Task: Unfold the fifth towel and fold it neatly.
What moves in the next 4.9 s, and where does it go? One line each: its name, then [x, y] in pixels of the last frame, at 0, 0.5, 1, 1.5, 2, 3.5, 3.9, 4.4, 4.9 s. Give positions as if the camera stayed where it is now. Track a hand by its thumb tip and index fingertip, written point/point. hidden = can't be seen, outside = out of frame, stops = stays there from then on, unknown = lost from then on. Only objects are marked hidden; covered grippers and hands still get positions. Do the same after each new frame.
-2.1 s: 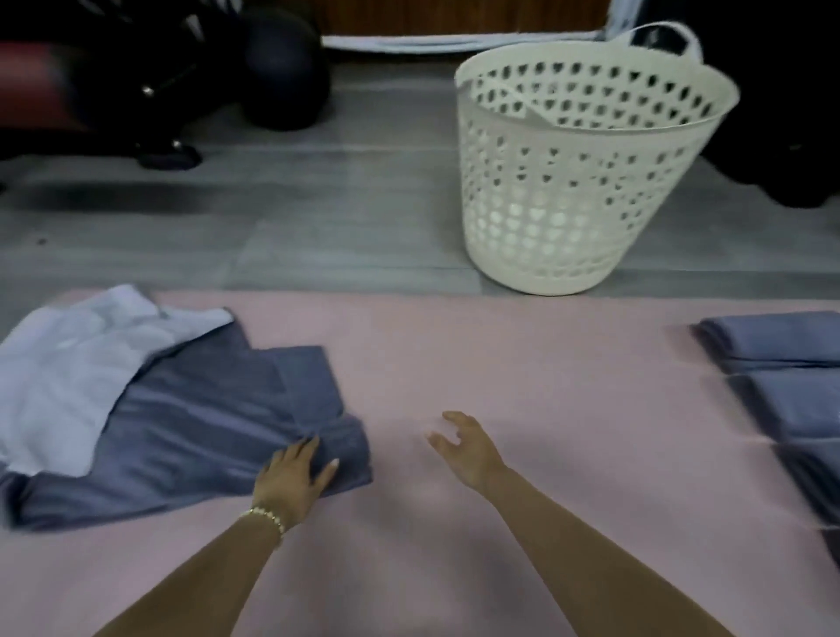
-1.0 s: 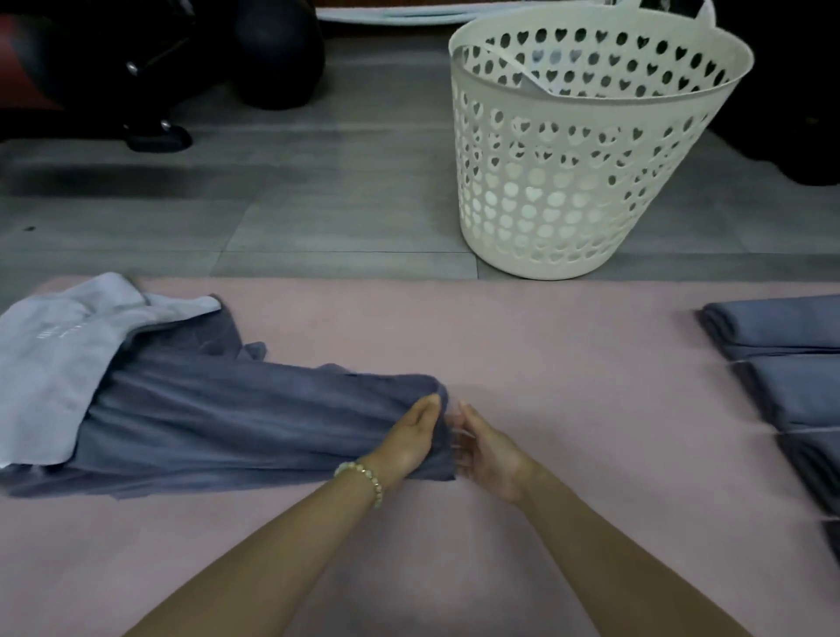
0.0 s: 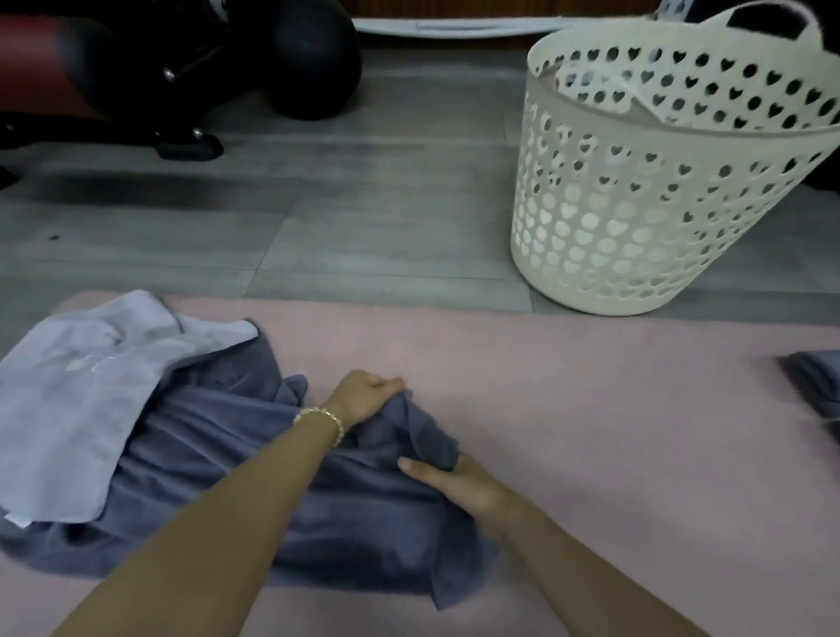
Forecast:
dark blue-gray towel with white logo: [328, 506] [478, 324] hidden hidden hidden [673, 533] [673, 533] [691, 532] [691, 527]
left hand: [405, 373]/[391, 405] outside unknown
right hand: [396, 464]/[398, 458] [755, 260]/[681, 260] unknown

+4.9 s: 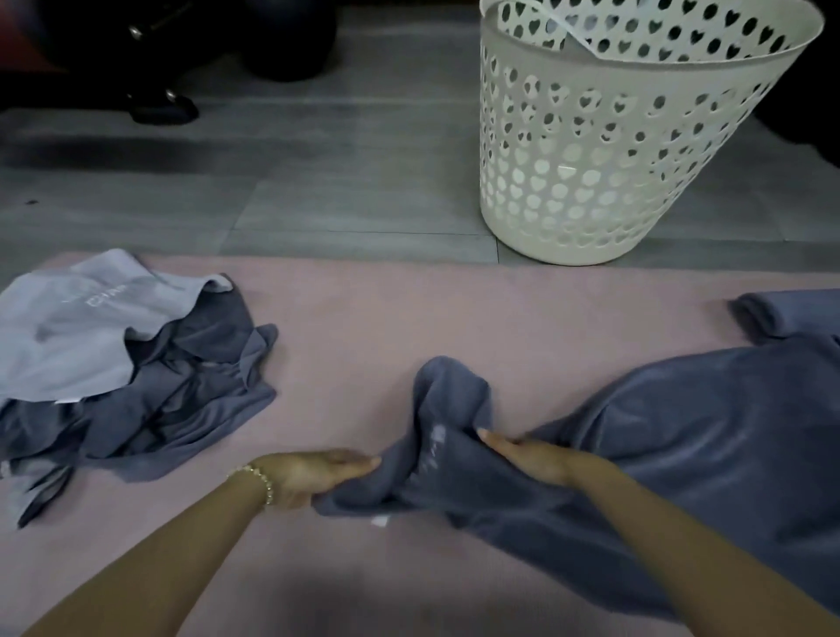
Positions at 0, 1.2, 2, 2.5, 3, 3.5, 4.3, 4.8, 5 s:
dark blue-gray towel with white logo: [630, 453] [557, 423] [519, 453] [553, 452] [734, 463] [728, 462] [827, 557] [761, 506] [752, 495]
left hand: [387, 457]/[394, 479] [300, 376]/[297, 395] [263, 466]/[281, 467] [283, 433]/[299, 445] [672, 466]/[678, 503] [729, 484]/[721, 502] outside outside/[825, 379] [837, 397]/[777, 399]
right hand: [479, 425]/[483, 456] [421, 412]/[426, 392] [315, 535]/[327, 534] [401, 446]/[395, 459] [718, 472]/[657, 478] [734, 541]/[766, 577] outside outside outside

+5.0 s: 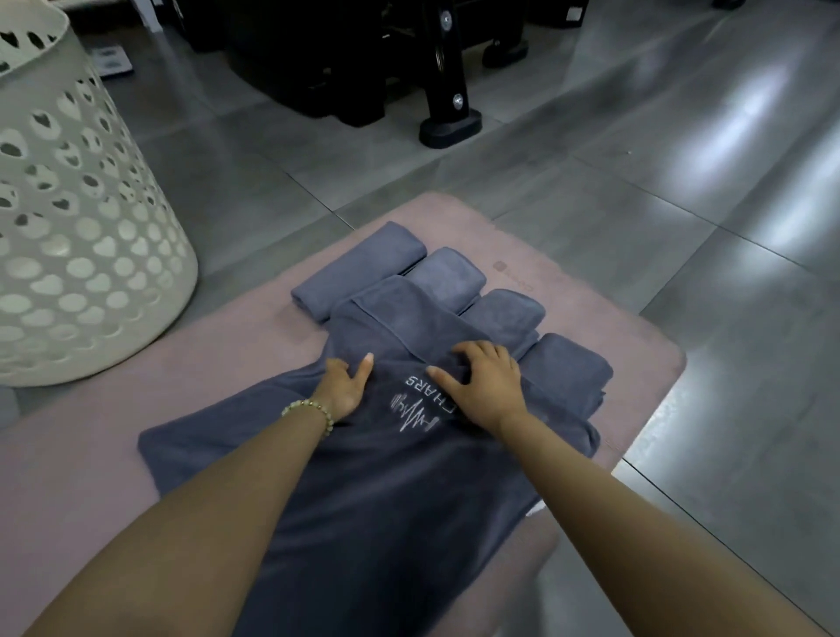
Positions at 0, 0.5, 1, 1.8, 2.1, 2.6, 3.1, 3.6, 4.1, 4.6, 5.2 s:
dark blue-gray towel with white logo: [381, 473] [380, 457] [364, 464] [309, 599] [309, 608] [295, 632] [300, 613] [317, 613] [349, 575] [305, 600] hidden
left hand: [369, 354]/[352, 375] [354, 256]/[354, 269] [350, 329]/[347, 353] [242, 630]/outside [255, 545]/[269, 565] [256, 558]/[260, 593] [229, 542]/[272, 541] [254, 541]/[278, 548] [306, 480]/[316, 497] [192, 472]/[147, 534] unknown
right hand: [430, 364]/[450, 349] [446, 330]/[461, 344] [412, 340]/[445, 355] [334, 587]/[350, 549] [288, 589]/[312, 563] [259, 633]/outside [256, 538]/[248, 561] [279, 518]/[278, 528] [485, 470]/[509, 465] [459, 474]/[504, 502] unknown

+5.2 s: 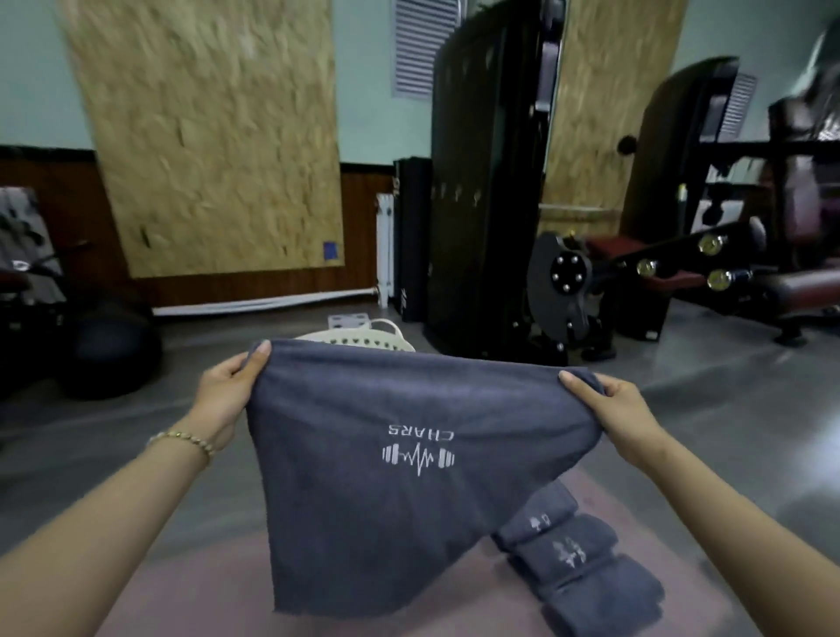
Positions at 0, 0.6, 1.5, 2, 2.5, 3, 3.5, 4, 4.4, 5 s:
dark blue-gray towel with white logo: [394, 473] [358, 590] [372, 595] outside outside outside outside [376, 609] [375, 624] outside
left hand: [272, 343]/[276, 349] [236, 430]/[202, 456] [285, 503]/[287, 512] outside outside outside outside outside outside outside
right hand: [560, 377]/[555, 383] [450, 404]/[445, 419] [441, 474]/[442, 488] outside outside outside outside outside outside outside

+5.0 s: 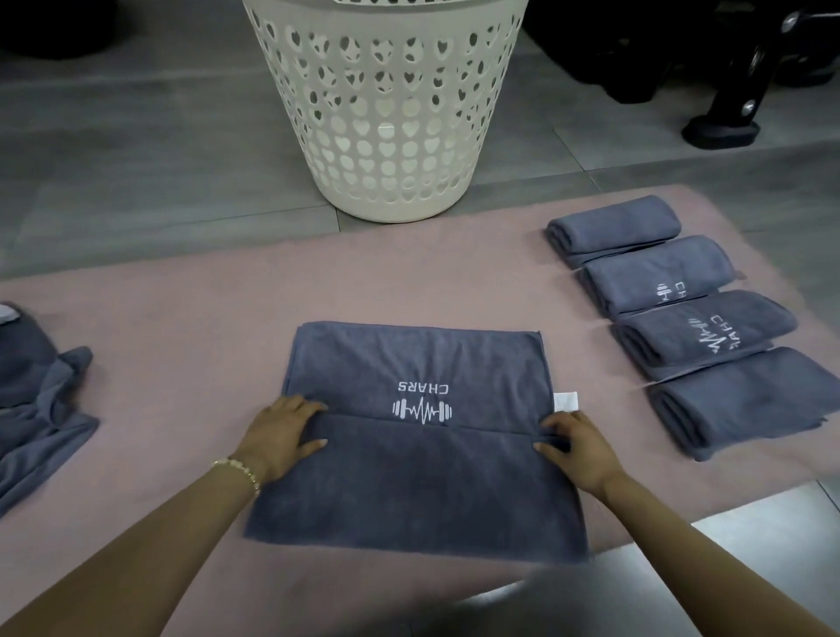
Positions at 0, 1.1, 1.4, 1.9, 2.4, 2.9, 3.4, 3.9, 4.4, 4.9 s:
dark blue-gray towel with white logo: [420, 440] [418, 399] [420, 398] [421, 401] [423, 399] [484, 387] [495, 394] [496, 405] [505, 407] [516, 432]
left hand: [328, 437]/[325, 403] [296, 352]/[297, 363] [314, 388]/[307, 411] [296, 432]/[282, 436] [316, 414]/[304, 418] [509, 409]/[510, 371] [482, 408]/[446, 364] [480, 378]/[428, 347] [485, 345]/[474, 353] [490, 388]/[466, 397]
right hand: [537, 451]/[539, 432] [532, 348]/[538, 357] [521, 406]/[533, 413] [538, 449]/[553, 451] [485, 453]/[478, 406] [565, 387]/[520, 402] [542, 374]/[542, 376] [534, 425]/[556, 430] [555, 427]/[559, 433] [567, 439]/[573, 461]

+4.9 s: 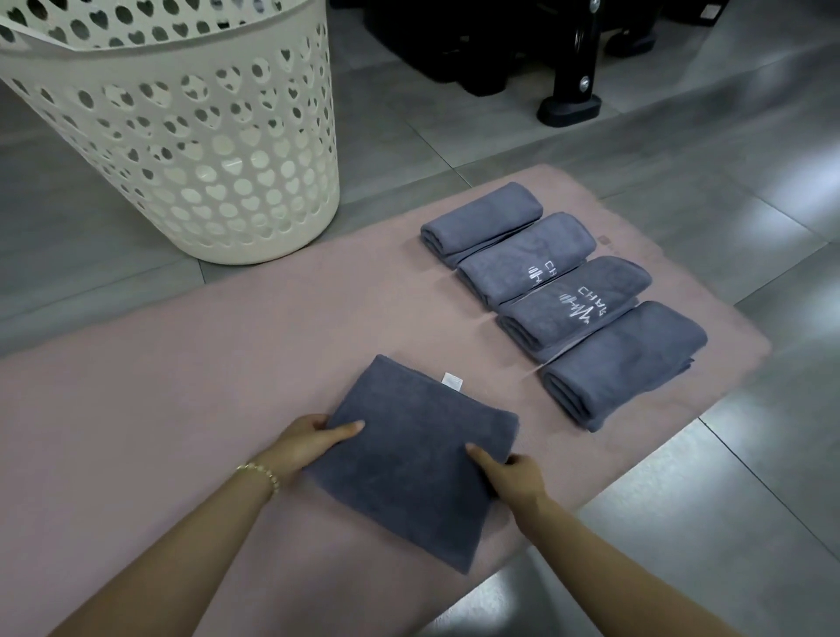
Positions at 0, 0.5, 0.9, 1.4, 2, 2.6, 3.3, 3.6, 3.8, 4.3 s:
dark blue-gray towel with white logo: [413, 456] [392, 439] [387, 457] [386, 450] [390, 496] [393, 499] [380, 491] [377, 497] [367, 515] [382, 355]
left hand: [371, 422]/[358, 433] [338, 413]/[342, 415] [384, 549]/[385, 474] [361, 565]/[382, 497] [318, 464]/[318, 472] [331, 483]/[323, 469] [323, 453]/[292, 473] [306, 479]/[312, 525] [337, 471]/[334, 513] [395, 301]/[388, 302]
right hand: [467, 447]/[479, 467] [464, 415]/[466, 409] [416, 506]/[413, 470] [413, 544]/[409, 482] [442, 451]/[447, 450] [454, 435]/[459, 449] [391, 471]/[408, 431] [373, 484]/[399, 453] [370, 484]/[376, 498] [387, 329]/[374, 336]

